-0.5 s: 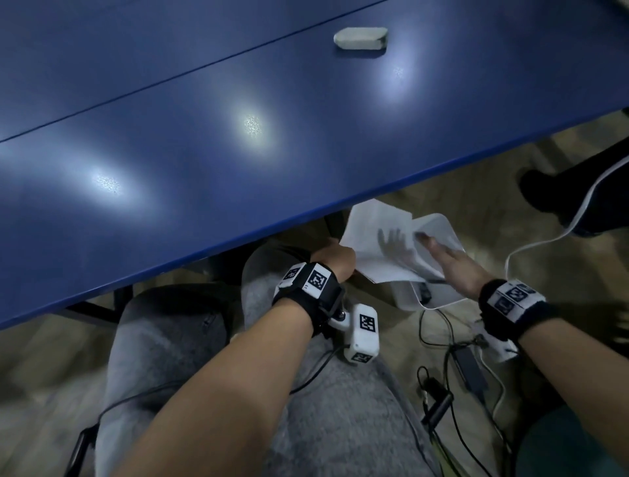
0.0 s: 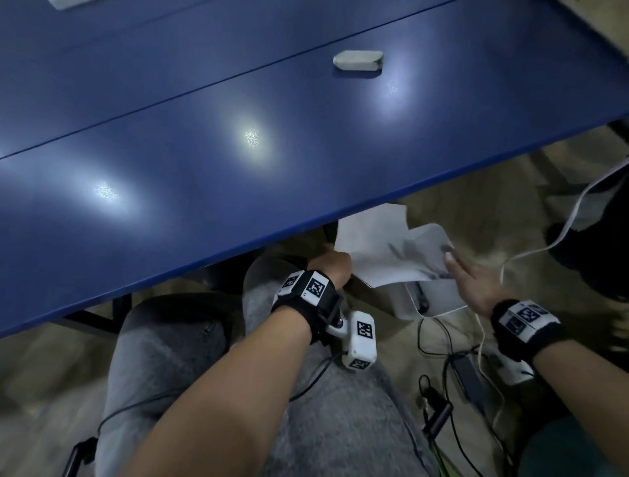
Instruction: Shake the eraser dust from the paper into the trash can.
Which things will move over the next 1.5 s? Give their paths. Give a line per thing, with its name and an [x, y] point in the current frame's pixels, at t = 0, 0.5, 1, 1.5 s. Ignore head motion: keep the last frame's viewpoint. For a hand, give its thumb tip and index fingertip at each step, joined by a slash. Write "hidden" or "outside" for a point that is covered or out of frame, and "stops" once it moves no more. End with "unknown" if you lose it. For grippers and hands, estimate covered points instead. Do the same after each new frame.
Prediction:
white sheet of paper: [383, 248] [399, 253] [386, 311] [167, 95]
left hand: [331, 266]/[330, 261] [341, 262]/[335, 255] [257, 309]/[268, 276] [37, 105]/[48, 118]
right hand: [443, 254]/[437, 253] [457, 273]/[459, 288] [479, 271]/[479, 256] [248, 41]/[260, 39]

